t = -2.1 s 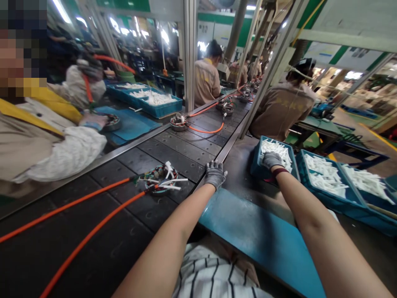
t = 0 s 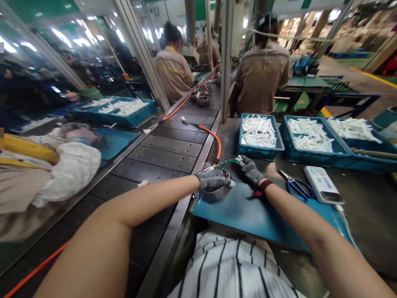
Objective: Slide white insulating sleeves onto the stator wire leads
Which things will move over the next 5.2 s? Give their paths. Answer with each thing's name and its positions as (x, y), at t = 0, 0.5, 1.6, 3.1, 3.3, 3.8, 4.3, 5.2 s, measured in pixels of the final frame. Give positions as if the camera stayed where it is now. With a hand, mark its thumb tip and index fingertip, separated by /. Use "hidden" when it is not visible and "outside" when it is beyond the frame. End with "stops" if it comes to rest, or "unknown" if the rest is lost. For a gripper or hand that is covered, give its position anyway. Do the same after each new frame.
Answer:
wound stator with orange cable: (215, 180) (228, 183) (230, 194) (218, 178) (217, 176) stops
bunch of white insulating sleeves: (239, 159) (236, 201) (241, 187) (239, 186) (239, 183) (248, 184) (247, 188) (246, 174)
left hand: (235, 184)/(227, 185) (239, 149)/(249, 158) (228, 179)/(222, 185) (218, 194)/(220, 184) (224, 187)/(227, 178) stops
right hand: (234, 159)/(233, 161) (233, 195)/(227, 192) (236, 189)/(230, 189) (237, 189)/(232, 190) (237, 182)/(233, 182) (244, 184)/(241, 182) (244, 187)/(242, 187) (242, 175)/(241, 177)

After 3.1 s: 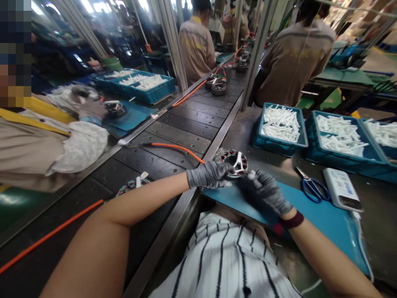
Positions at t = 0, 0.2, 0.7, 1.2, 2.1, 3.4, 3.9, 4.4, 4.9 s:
bunch of white insulating sleeves: (251, 175) (252, 172) (260, 175) (259, 179) (259, 166) (251, 167) (249, 168) (249, 169) (253, 169)
left hand: (229, 180)/(232, 170) (235, 175)/(239, 166) (236, 176)/(240, 168) (236, 175)/(238, 169) (235, 173)/(239, 168) (238, 166)/(240, 164) stops
right hand: (250, 178)/(244, 178) (251, 171)/(245, 171) (256, 175)/(252, 173) (257, 177)/(253, 177) (254, 166)/(253, 168) (247, 169)/(249, 177) (246, 164)/(249, 172) (246, 169)/(247, 170) (254, 168)/(254, 165)

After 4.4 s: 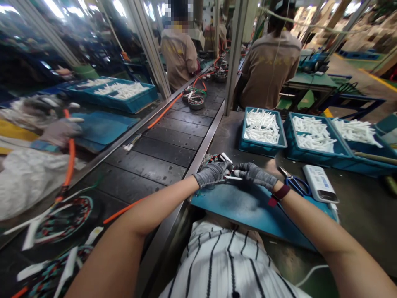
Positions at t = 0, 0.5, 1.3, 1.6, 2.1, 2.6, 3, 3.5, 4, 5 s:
wound stator with orange cable: (216, 167) (217, 167) (217, 167) (217, 167) (215, 167) (185, 161) (155, 156) (137, 166) stops
bunch of white insulating sleeves: hidden hidden hidden hidden hidden hidden hidden hidden (254, 132) (254, 157)
left hand: (228, 172)/(230, 169) (227, 171)/(230, 168) (227, 170)/(229, 168) (227, 170)/(229, 168) (222, 185)/(228, 165) unknown
right hand: (233, 174)/(234, 174) (241, 172)/(241, 169) (241, 158)/(242, 174) (238, 167)/(241, 171) (252, 163)/(251, 160) (252, 165)/(250, 164) (251, 167)/(250, 166) (258, 144)/(256, 144) (250, 135)/(253, 137) (252, 156)/(251, 153)

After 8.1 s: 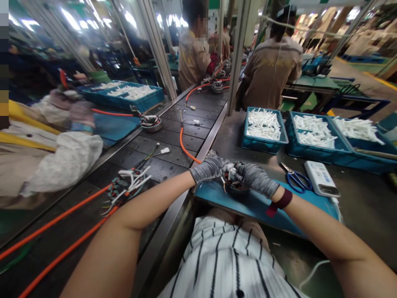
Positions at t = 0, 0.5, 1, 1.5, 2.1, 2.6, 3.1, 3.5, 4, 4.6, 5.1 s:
wound stator with orange cable: (235, 179) (239, 179) (237, 178) (230, 166) (225, 161) (226, 159) (226, 161) (226, 161) (227, 157) stops
bunch of white insulating sleeves: (242, 176) (249, 173) (245, 179) (242, 175) (243, 172) (249, 176) (243, 172) (253, 159) (259, 160) (253, 159) (244, 159)
left hand: (228, 168)/(224, 170) (235, 175)/(234, 166) (220, 177)/(226, 166) (226, 174)/(231, 167) (235, 167)/(235, 164) (235, 167)/(236, 165) (234, 167)/(235, 162) (240, 172)/(238, 165) (239, 159)/(238, 157) (239, 159)/(237, 158) unknown

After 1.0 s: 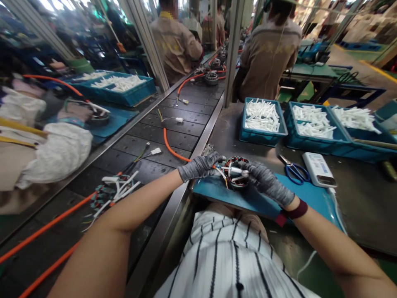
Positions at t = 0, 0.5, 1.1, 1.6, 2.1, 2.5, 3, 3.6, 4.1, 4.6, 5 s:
wound stator with orange cable: (236, 172) (228, 161) (223, 155) stops
bunch of white insulating sleeves: (244, 173) (241, 170) (241, 166) (248, 169) (242, 166) (251, 153) (257, 153) (252, 153) (243, 152) (244, 152) hidden
left hand: (218, 172)/(224, 160) (225, 168)/(229, 162) (233, 161)/(233, 157) (233, 161)/(234, 159) (232, 161)/(233, 156) (238, 166)/(237, 159) (237, 153)/(236, 150) (237, 153)/(236, 152) unknown
right hand: (246, 174)/(236, 166) (238, 174)/(231, 173) (237, 163)/(235, 167) (247, 169)/(242, 164) (239, 160)/(240, 170) (246, 153)/(250, 155) (253, 152)/(254, 149) (249, 153)/(249, 153) (239, 154)/(243, 161) (238, 151)/(241, 156) (250, 146)/(252, 151)

